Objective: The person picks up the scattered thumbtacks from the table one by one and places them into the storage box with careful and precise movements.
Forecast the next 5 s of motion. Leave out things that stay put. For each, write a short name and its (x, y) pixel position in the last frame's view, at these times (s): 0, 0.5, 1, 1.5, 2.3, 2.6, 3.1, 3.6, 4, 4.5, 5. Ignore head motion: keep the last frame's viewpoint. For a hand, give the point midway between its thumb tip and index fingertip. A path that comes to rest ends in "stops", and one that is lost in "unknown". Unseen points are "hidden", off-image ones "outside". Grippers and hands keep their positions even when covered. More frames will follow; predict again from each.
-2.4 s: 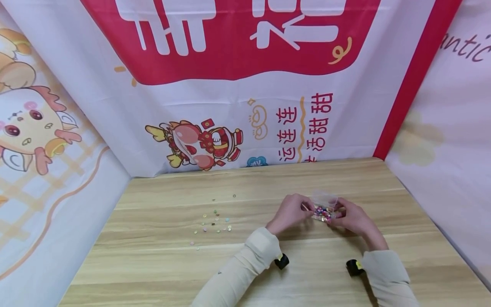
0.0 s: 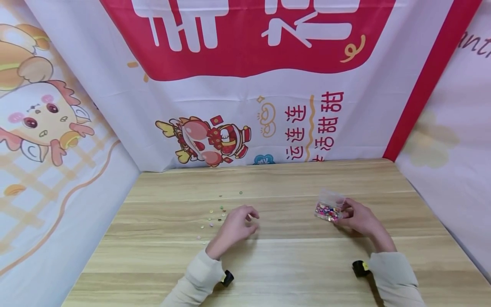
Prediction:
shiny metallic thumbtack: (236, 224) (236, 224) (236, 226) (235, 227) (252, 224) (266, 221) (281, 220) (290, 217) (294, 216) (307, 210) (317, 205)
left hand: (254, 222) (238, 225) (230, 225) (232, 225) (249, 221) (262, 219) (276, 218) (286, 216) (290, 214) (304, 209) (314, 205)

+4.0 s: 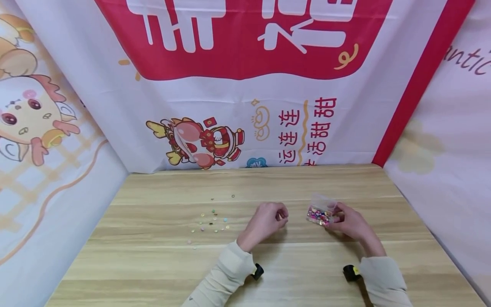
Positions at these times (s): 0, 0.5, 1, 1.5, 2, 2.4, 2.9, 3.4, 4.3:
shiny metallic thumbtack: (287, 219) (300, 214) (310, 209) hidden hidden hidden hidden hidden hidden
left hand: (283, 218) (296, 213) (306, 209) (309, 208) (310, 208) (293, 205) (234, 216) (223, 226) (226, 226)

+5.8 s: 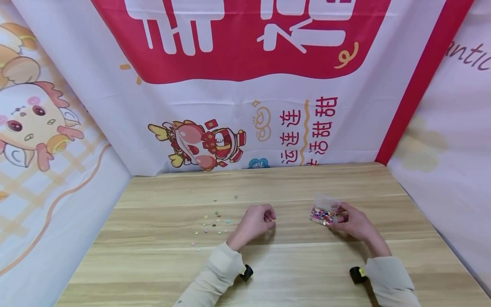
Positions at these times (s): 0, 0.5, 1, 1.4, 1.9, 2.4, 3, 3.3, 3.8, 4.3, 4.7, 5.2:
pale yellow thumbtack: (275, 221) (295, 218) (306, 214) (312, 213) hidden hidden hidden hidden hidden hidden hidden hidden
left hand: (270, 221) (291, 217) (303, 214) (309, 213) (315, 212) (315, 209) (297, 211) (277, 215) (242, 224) (222, 232) stops

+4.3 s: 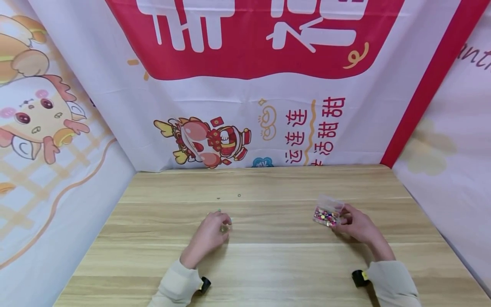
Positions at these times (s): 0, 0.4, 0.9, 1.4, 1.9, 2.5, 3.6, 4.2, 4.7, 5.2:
light-colored thumbtack: hidden hidden (228, 229) (234, 228) (252, 223) (271, 222) (303, 217) (317, 214) hidden hidden
left hand: (225, 230) (224, 229) (223, 228) (230, 227) (249, 222) (268, 221) (300, 217) (312, 213) (318, 211) (312, 208)

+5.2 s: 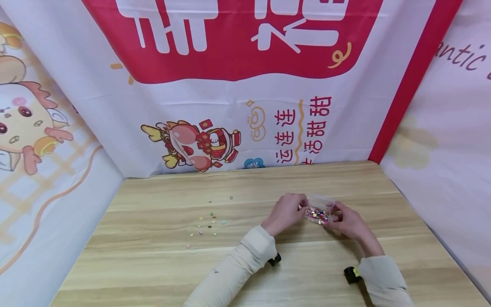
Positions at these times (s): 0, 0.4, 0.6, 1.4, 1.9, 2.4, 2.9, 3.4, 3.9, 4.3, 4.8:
light blue thumbtack: (224, 222) (224, 222) (224, 222) (224, 222) (224, 222) (225, 222) (226, 224) (237, 222) (257, 221) (274, 219) (292, 220)
left hand: (303, 207) (290, 211) (277, 213) (237, 218) (222, 222) (220, 222) (222, 222) (234, 222) (253, 220) (271, 219) (290, 219)

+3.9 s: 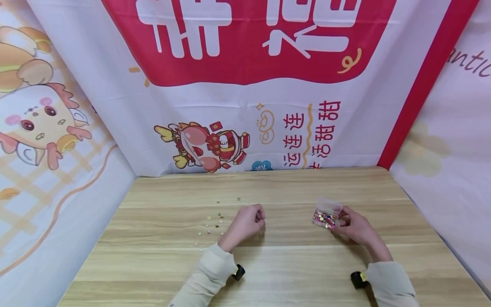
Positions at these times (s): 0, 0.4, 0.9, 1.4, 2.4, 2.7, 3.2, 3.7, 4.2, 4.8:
light blue thumbtack: (264, 222) (281, 221) (299, 222) (313, 218) hidden hidden hidden hidden hidden hidden
left hand: (260, 221) (278, 220) (297, 221) (310, 218) (308, 210) (292, 210) (251, 217) (220, 226) (219, 233) (220, 231)

